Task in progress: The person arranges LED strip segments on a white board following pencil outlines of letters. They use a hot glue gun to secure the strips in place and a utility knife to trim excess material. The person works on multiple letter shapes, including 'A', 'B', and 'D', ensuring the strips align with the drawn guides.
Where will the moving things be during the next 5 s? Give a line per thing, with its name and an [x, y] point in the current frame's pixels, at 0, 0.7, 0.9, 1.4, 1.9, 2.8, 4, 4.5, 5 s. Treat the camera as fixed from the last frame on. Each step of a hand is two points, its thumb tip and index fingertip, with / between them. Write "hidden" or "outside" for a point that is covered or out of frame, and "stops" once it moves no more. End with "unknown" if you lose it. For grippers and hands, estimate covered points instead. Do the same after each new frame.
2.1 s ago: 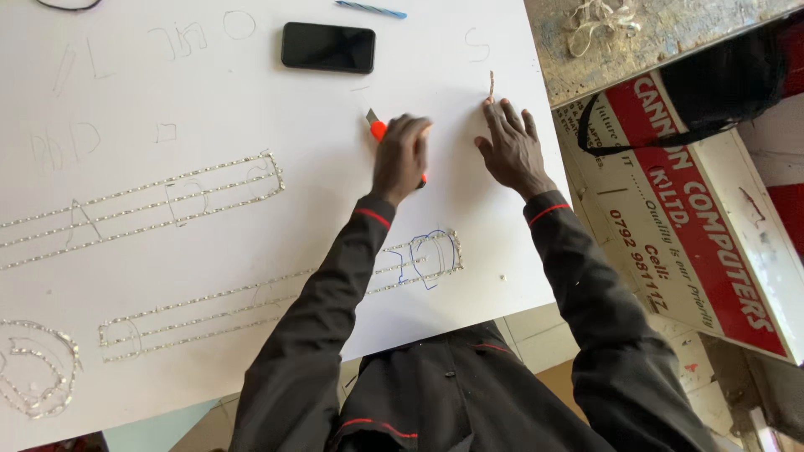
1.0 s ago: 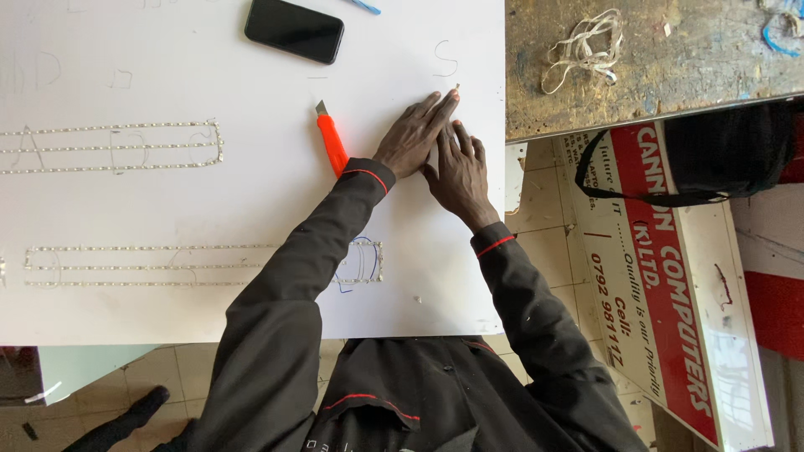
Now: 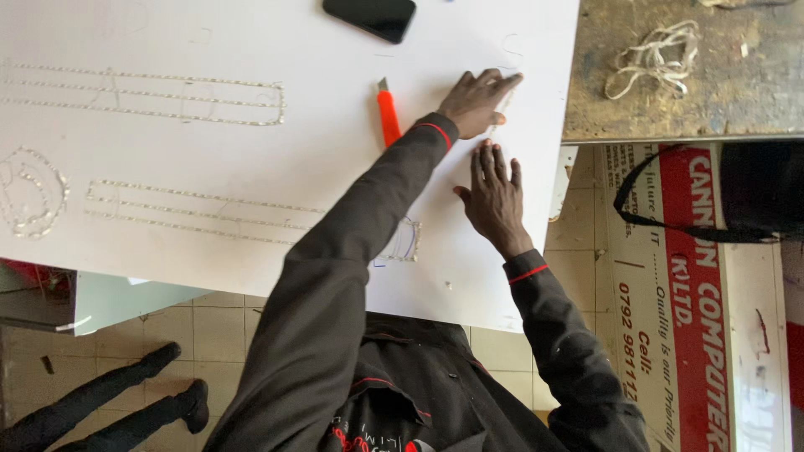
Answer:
short LED strip segment: [500, 113] [470, 134] [470, 134] hidden hidden hidden hidden hidden hidden
left hand: [502, 120]/[521, 76] [234, 214]/[247, 193] [127, 235]/[141, 216] outside outside outside outside outside outside
right hand: [456, 188]/[476, 148] [283, 187]/[284, 161] [167, 194]/[158, 160] [94, 111]/[101, 96] outside outside outside outside outside

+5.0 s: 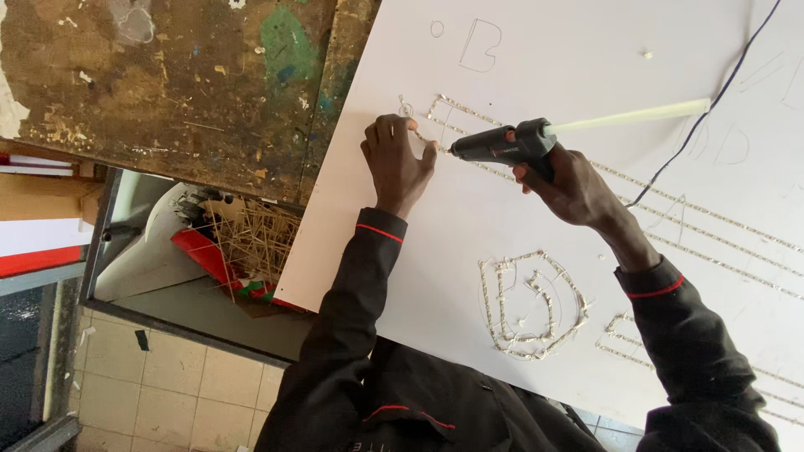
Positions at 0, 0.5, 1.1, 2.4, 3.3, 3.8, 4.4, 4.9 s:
black hot glue gun: [509, 144] [525, 140] [566, 112] [482, 107] [474, 110] [481, 111] [456, 77] [454, 79]
left hand: [429, 146]/[413, 131] [429, 145]/[412, 130] [430, 145]/[411, 132] [432, 147]/[413, 127] [430, 149]/[411, 125] [431, 147]/[405, 114] [429, 148]/[400, 110] [428, 149]/[397, 112]
right hand: [512, 170]/[523, 174] [525, 170]/[547, 171] [569, 123]/[558, 129] [492, 130]/[497, 139] [484, 133]/[496, 135] [491, 135]/[498, 138] [458, 101]/[470, 115] [457, 106]/[467, 118]

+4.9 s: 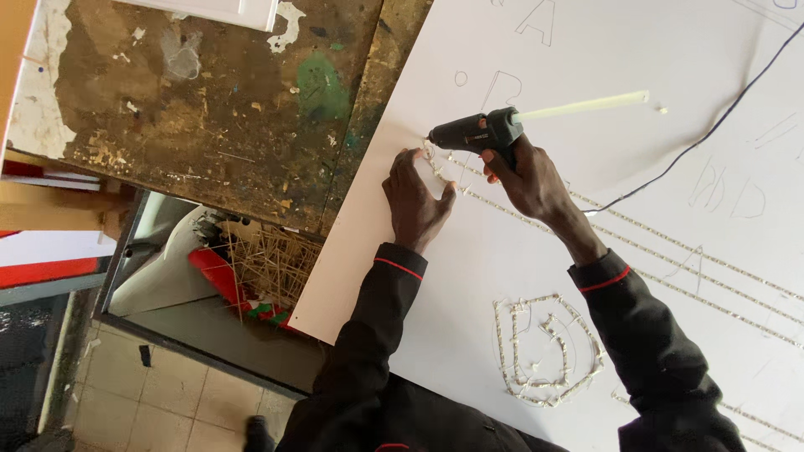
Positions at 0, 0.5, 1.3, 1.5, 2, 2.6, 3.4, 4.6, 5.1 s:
black hot glue gun: [481, 132] [491, 127] [517, 158] [515, 157] [511, 161] [531, 149] [527, 143] [601, 187] [597, 194]
left hand: [448, 187]/[420, 152] [449, 186]/[420, 148] [451, 185]/[432, 157] stops
right hand: [481, 153]/[489, 163] [485, 150]/[508, 156] [516, 181]/[532, 186] [513, 179]/[527, 186] [515, 183]/[528, 193] [527, 167]/[538, 177] [527, 165]/[536, 176] [589, 201]/[597, 208] [587, 212]/[593, 218]

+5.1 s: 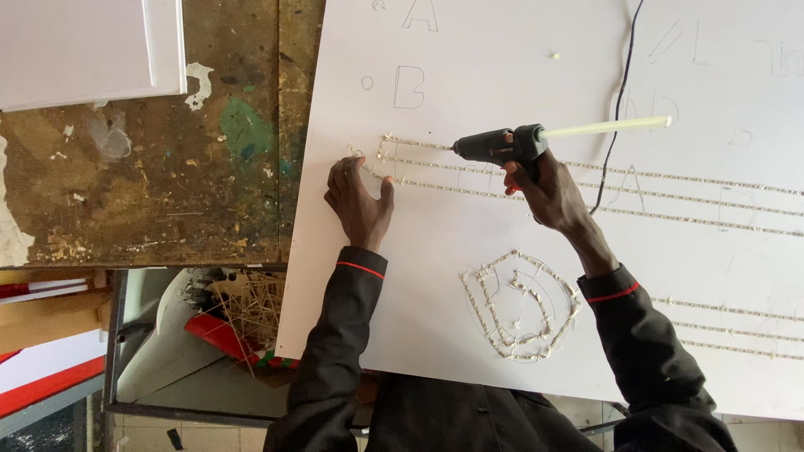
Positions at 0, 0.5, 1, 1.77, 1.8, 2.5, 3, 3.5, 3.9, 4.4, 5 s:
black hot glue gun: [505, 147] [505, 147] [514, 140] [534, 169] [534, 169] [545, 167] [638, 187] [630, 187] [664, 193] [636, 182] [630, 182]
left hand: [387, 181]/[365, 160] [387, 181]/[364, 160] [387, 181]/[362, 160] [386, 181]/[364, 160] [386, 181]/[363, 160] [386, 181]/[364, 159] [388, 181]/[358, 155] [374, 182]/[352, 161] [356, 185]/[349, 170] [363, 183]/[354, 166] [364, 181]/[354, 165]
right hand: [500, 166]/[512, 169] [500, 167]/[513, 174] [508, 159]/[518, 159] [533, 183]/[538, 182] [533, 184]/[538, 184] [547, 181]/[548, 183] [622, 208]/[627, 208] [630, 211]/[619, 206] [682, 207]/[648, 205] [655, 190]/[628, 194] [640, 193]/[624, 198]

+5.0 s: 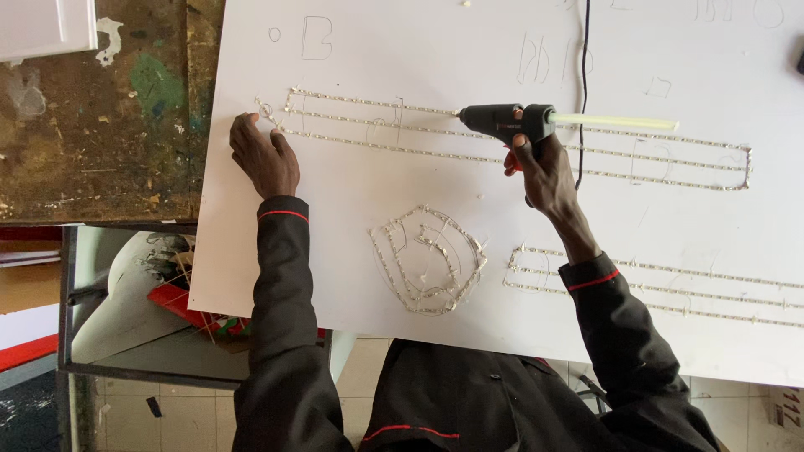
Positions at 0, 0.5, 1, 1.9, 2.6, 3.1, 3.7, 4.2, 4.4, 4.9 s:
black hot glue gun: [511, 123] [546, 133] [559, 144] [576, 141] [569, 140] [607, 138] [670, 146] [649, 142] [635, 142] [631, 132]
right hand: [516, 132]/[512, 142] [551, 134]/[540, 148] [564, 149]/[552, 162] [590, 145]/[572, 158] [569, 146]/[563, 157] [618, 143]/[598, 157] [682, 160]/[660, 159] [657, 151]/[640, 160] [646, 151]/[628, 158] [639, 143]/[628, 149]

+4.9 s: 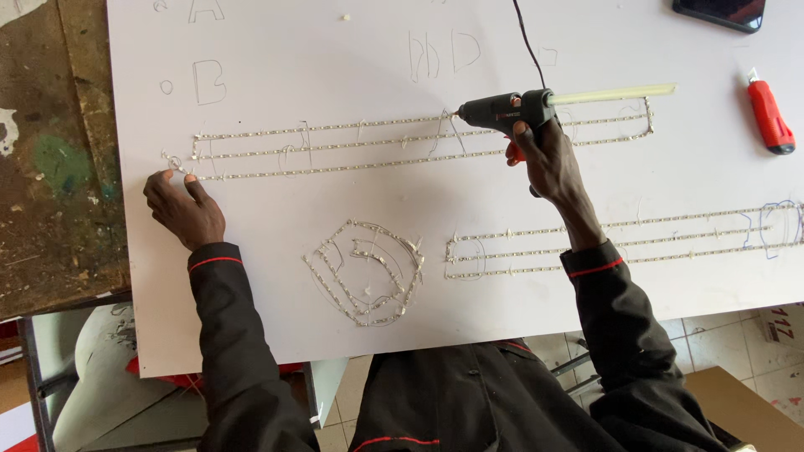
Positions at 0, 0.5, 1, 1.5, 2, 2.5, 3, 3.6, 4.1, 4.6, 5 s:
black hot glue gun: [510, 110] [516, 100] [566, 120] [610, 97] [621, 96] [651, 95] [619, 90] [648, 80] [641, 86] [688, 75] [709, 69]
left hand: [186, 176]/[172, 171] [174, 176]/[167, 176] [415, 184]/[406, 185] [422, 164]/[411, 176] [407, 159]/[411, 176] stops
right hand: [517, 120]/[515, 127] [524, 113]/[515, 111] [570, 133]/[565, 138] [614, 121]/[607, 103] [621, 124]/[619, 107] [648, 114]/[647, 117] [616, 105]/[618, 106] [647, 92]/[647, 98] [645, 97]/[652, 94] [692, 93]/[691, 72] [717, 87]/[707, 71]

